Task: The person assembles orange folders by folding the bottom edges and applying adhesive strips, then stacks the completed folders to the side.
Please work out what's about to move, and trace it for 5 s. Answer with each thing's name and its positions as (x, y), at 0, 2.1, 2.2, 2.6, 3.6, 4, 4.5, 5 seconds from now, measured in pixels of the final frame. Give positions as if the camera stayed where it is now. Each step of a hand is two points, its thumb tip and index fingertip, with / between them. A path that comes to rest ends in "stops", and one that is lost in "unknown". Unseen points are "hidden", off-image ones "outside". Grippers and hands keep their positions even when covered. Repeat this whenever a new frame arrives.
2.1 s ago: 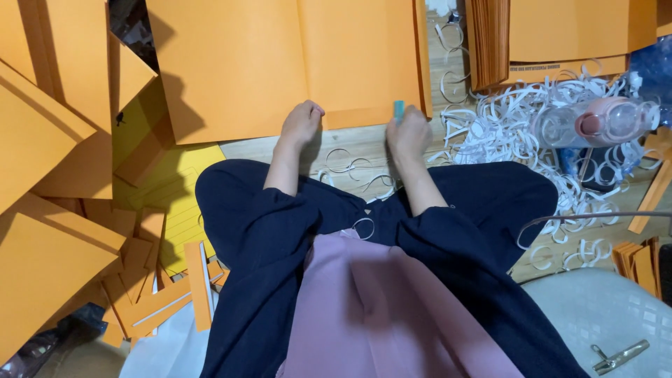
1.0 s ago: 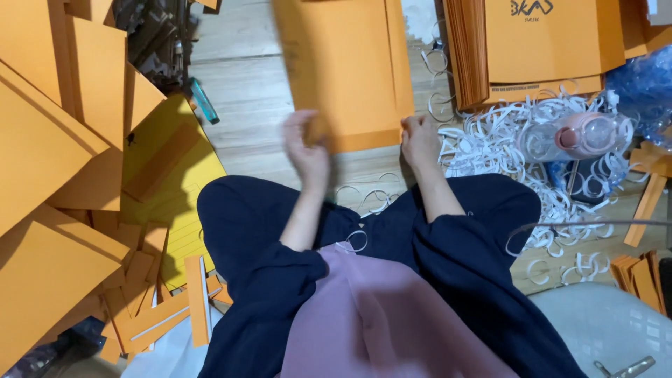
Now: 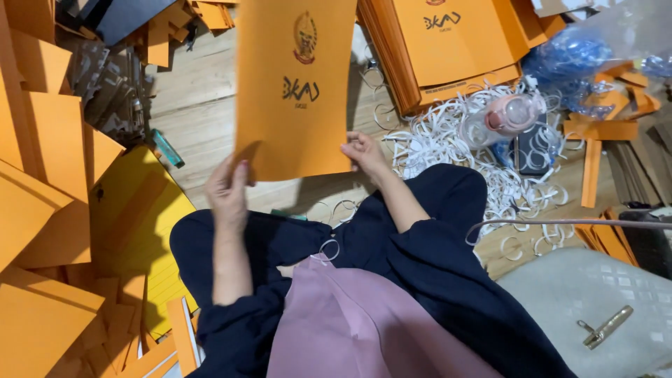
orange folder with printed logo: (294, 79) hidden hidden hidden hidden hidden outside outside
orange folder with printed logo: (454, 23) (454, 23) (454, 23) (454, 23) outside outside (247, 84) (262, 51)
right hand: (341, 145)/(344, 139) (322, 125)/(316, 119) (342, 99)/(339, 95) (429, 75)/(435, 75) (460, 44)/(456, 43) (366, 48)/(357, 48) (284, 151)/(275, 124) (349, 34)/(349, 35)

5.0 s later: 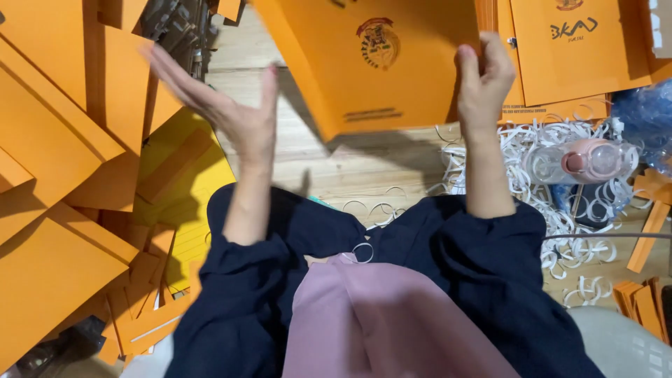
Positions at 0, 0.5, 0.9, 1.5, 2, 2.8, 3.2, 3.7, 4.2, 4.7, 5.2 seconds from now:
orange folder with printed logo: (378, 53) (330, 86) (331, 90) (396, 84) (396, 76) (395, 77) (397, 95) stops
teal lighter: (317, 201) (317, 201) (317, 201) (317, 201) (317, 201) (317, 201) (317, 201) (342, 186) (364, 224) (368, 223) (371, 222)
orange adhesive paper strip: (195, 278) (195, 278) (195, 278) (195, 278) (195, 278) (195, 278) (195, 278) (195, 278) (195, 278) (195, 278) (269, 214)
left hand: (279, 64)/(169, 56) (292, 136)/(292, 123) (257, 135)/(249, 110) (303, 137)/(300, 114) (301, 140)/(293, 82) (291, 135)/(287, 68) (301, 179)/(288, 124) (190, 175)/(165, 163) (183, 191)/(166, 183) (209, 296)/(187, 297) (267, 205)/(260, 202)
right hand: (461, 46)/(461, 48) (319, 149)/(345, 114) (405, 111)/(402, 89) (362, 142)/(371, 113) (312, 178)/(302, 149) (312, 172)/(302, 146) (307, 184)/(304, 156) (344, 197)/(337, 179) (360, 217)/(362, 209) (359, 220)/(360, 213) (319, 186)/(319, 176)

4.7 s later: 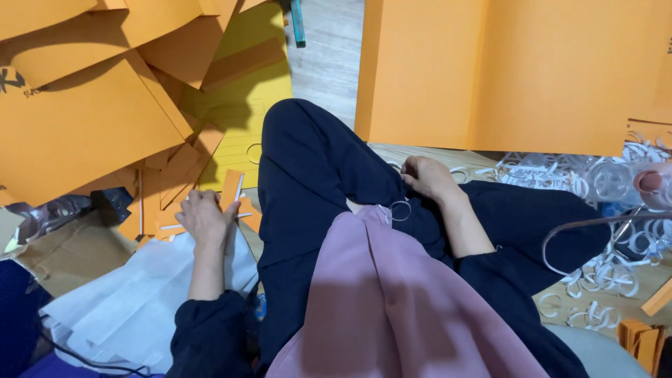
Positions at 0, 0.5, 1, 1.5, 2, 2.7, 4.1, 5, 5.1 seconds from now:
orange adhesive paper strip: (231, 193) (338, 131) (420, 93) (414, 90) (411, 92) (410, 88) (303, 1) stops
orange adhesive paper strip: (200, 218) (200, 218) (200, 218) (200, 218) (200, 218) (200, 218) (200, 218) (214, 189) (216, 186)
left hand: (238, 204)/(218, 199) (343, 118)/(336, 115) (379, 101)/(377, 102) (380, 101)/(380, 101) (380, 101)/(380, 101) (379, 99)/(379, 100) (260, 61)/(255, 50) (231, 194)/(214, 174) (234, 193)/(215, 170)
right hand: (404, 177)/(406, 172) (395, 119)/(396, 111) (455, 103)/(459, 104) (391, 101)/(392, 104) (390, 102)/(391, 104) (388, 101)/(388, 102) (449, 146)/(451, 150) (500, 176)/(499, 177) (495, 175)/(498, 177)

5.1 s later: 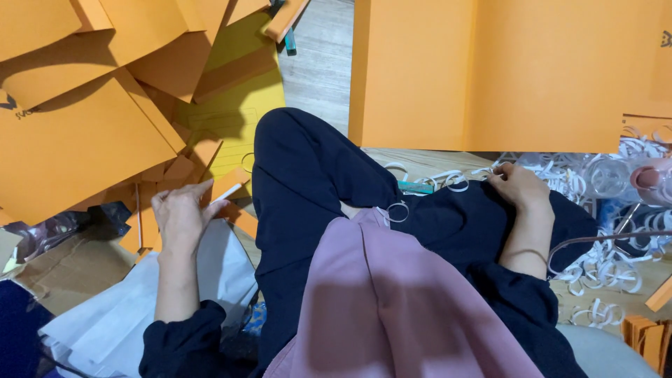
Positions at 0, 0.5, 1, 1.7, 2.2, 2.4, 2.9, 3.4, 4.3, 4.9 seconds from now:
orange folder with printed logo: (471, 63) (471, 63) (471, 63) (471, 63) (471, 63) (471, 63) (471, 63) (471, 63) (471, 63) (475, 44)
orange adhesive paper strip: (210, 196) (383, 113) (413, 97) (396, 90) (393, 91) (392, 91) (390, 91) (406, 69) (365, 35) (372, 35)
white tape backing strip: hidden (393, 129) (403, 109) (414, 104) (416, 103) (415, 102) (414, 102) (414, 80) (475, 144) (475, 104)
left hand: (229, 202)/(209, 180) (393, 135)/(395, 98) (363, 99)/(363, 101) (365, 104)/(364, 103) (366, 106)/(365, 105) (365, 105)/(364, 105) (364, 103)/(364, 103) (355, 97)/(354, 98) (333, 79)/(330, 81) (336, 78)/(333, 81)
right hand: (490, 173)/(494, 175) (411, 126)/(411, 126) (440, 107)/(440, 114) (376, 106)/(376, 108) (376, 106)/(377, 109) (375, 105)/(377, 108) (375, 107)/(374, 107) (416, 98)/(414, 95) (442, 155)/(443, 156) (443, 138)/(456, 115)

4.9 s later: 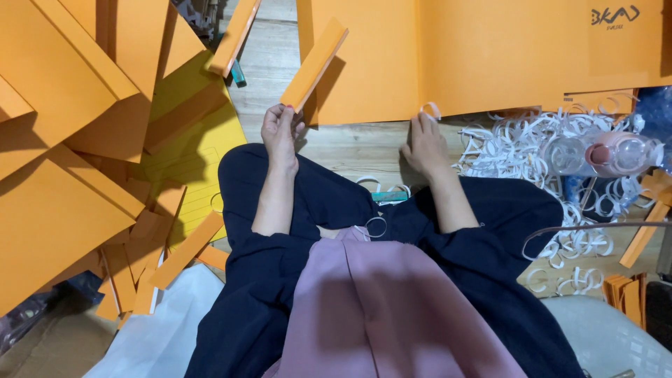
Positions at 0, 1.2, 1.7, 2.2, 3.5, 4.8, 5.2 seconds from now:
orange adhesive paper strip: (314, 66) (402, 73) (385, 115) (385, 121) stops
left hand: (289, 108)/(287, 111) (307, 106)/(313, 96) (331, 136)/(335, 130) (343, 131)/(337, 133) (348, 132)/(342, 134) stops
right hand: (406, 147)/(415, 122) (446, 81)/(450, 79) (423, 112)/(429, 110) (419, 113)/(423, 112) (420, 118)/(427, 118) (417, 123)/(425, 119) (417, 122)/(425, 120)

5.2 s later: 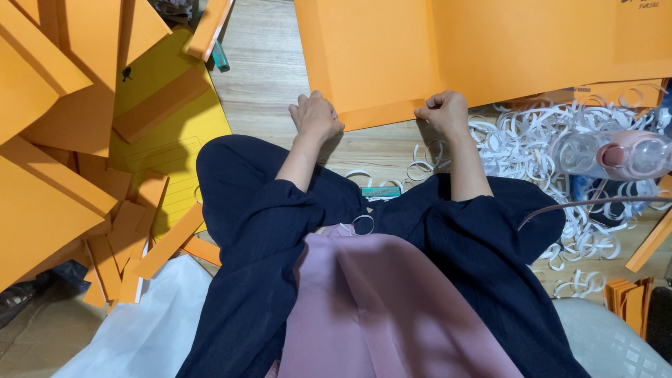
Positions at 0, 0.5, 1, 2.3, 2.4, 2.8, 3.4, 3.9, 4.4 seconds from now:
orange folder with printed logo: (435, 46) (435, 46) (435, 46) (435, 46) (435, 46) (435, 46) (435, 46) (421, 47) (421, 42)
teal lighter: (380, 191) (380, 191) (380, 191) (380, 191) (380, 191) (380, 191) (376, 194) (336, 129) (421, 104)
left hand: (340, 127)/(333, 125) (336, 127)/(334, 124) (337, 128)/(333, 123) (327, 128)/(323, 110) (329, 128)/(327, 114) (332, 127)/(332, 123) (327, 128)/(332, 124) (323, 127)/(330, 118) (321, 127)/(329, 117)
right hand: (416, 113)/(425, 111) (417, 112)/(424, 114) (416, 114)/(424, 116) (388, 123)/(390, 118) (360, 140)/(358, 131) (387, 151)/(383, 147) (386, 203)/(384, 187) (342, 139)/(350, 134) (417, 119)/(425, 113)

